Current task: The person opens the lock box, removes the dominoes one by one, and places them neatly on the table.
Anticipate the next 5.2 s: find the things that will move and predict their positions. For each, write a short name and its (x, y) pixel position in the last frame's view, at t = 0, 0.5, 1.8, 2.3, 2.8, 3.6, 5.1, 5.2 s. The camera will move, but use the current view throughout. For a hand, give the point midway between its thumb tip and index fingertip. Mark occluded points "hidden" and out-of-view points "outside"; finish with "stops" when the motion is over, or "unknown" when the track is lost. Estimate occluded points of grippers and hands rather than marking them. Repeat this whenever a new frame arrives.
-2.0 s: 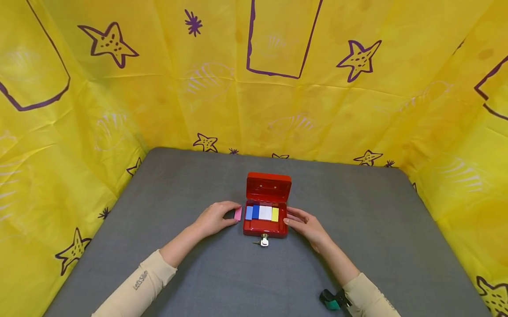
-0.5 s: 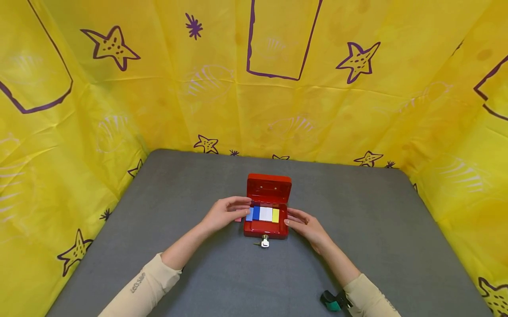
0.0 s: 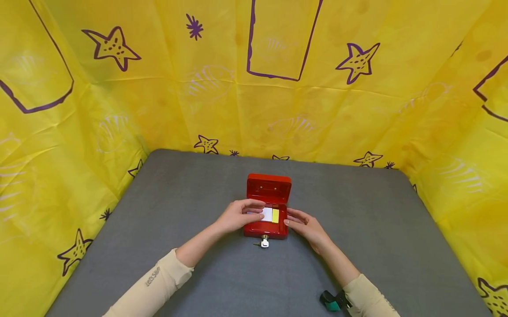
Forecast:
yellow domino: (275, 216) (275, 216) (279, 224) stops
left hand: (261, 212) (273, 217) (282, 226) (283, 227) (280, 222) (280, 226) stops

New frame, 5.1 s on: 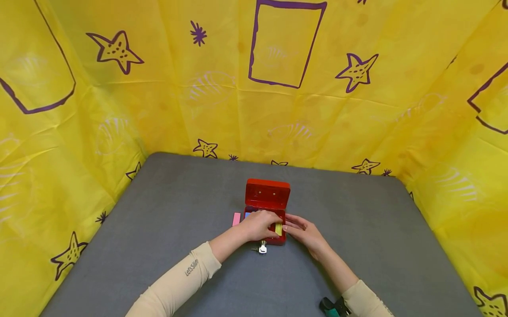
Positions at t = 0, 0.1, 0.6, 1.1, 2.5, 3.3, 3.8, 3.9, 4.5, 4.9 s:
yellow domino: (279, 228) (279, 228) (277, 226) (275, 223) (261, 217) (242, 216) (233, 216) (232, 216) (228, 217) (227, 218)
left hand: (279, 232) (279, 232) (278, 229) (274, 225) (259, 218) (240, 217) (232, 218) (231, 217) (226, 219) (226, 219)

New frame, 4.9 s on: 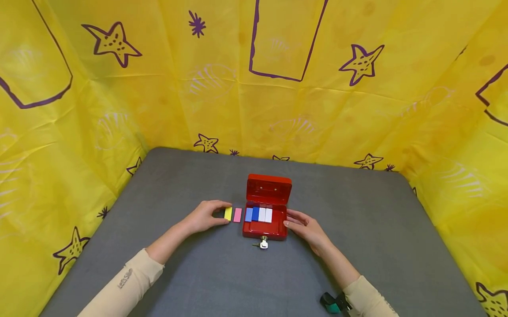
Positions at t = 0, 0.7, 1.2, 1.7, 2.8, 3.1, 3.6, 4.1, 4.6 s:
left hand: (227, 215) (227, 216) (228, 216) (228, 216) (228, 215) (228, 211) (230, 205) (232, 203) (239, 204)

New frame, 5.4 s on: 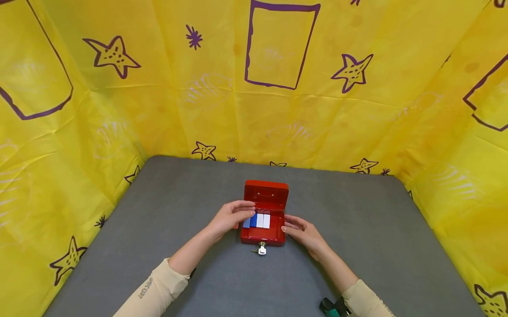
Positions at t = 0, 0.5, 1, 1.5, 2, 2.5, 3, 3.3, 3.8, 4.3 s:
white domino: (267, 221) (267, 221) (267, 221) (267, 221) (267, 221) (271, 224) (273, 223) (273, 223) (274, 224) (277, 226)
left hand: (251, 210) (257, 214) (262, 219) (267, 222) (269, 224) (273, 227) (274, 225) (271, 224) (273, 225) (276, 227)

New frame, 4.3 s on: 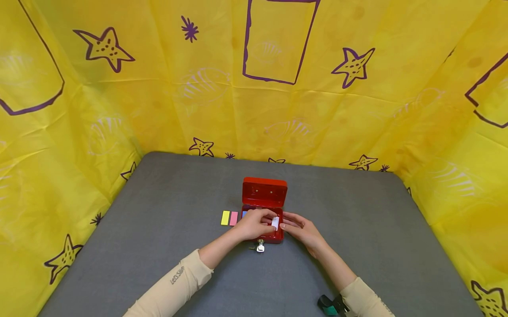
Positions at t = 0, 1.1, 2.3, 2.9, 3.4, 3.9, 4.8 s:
white domino: (275, 224) (276, 224) (276, 225) (274, 223) (270, 220) (262, 216) (238, 214)
left hand: (274, 225) (277, 224) (276, 226) (274, 224) (268, 220) (259, 217) (235, 216)

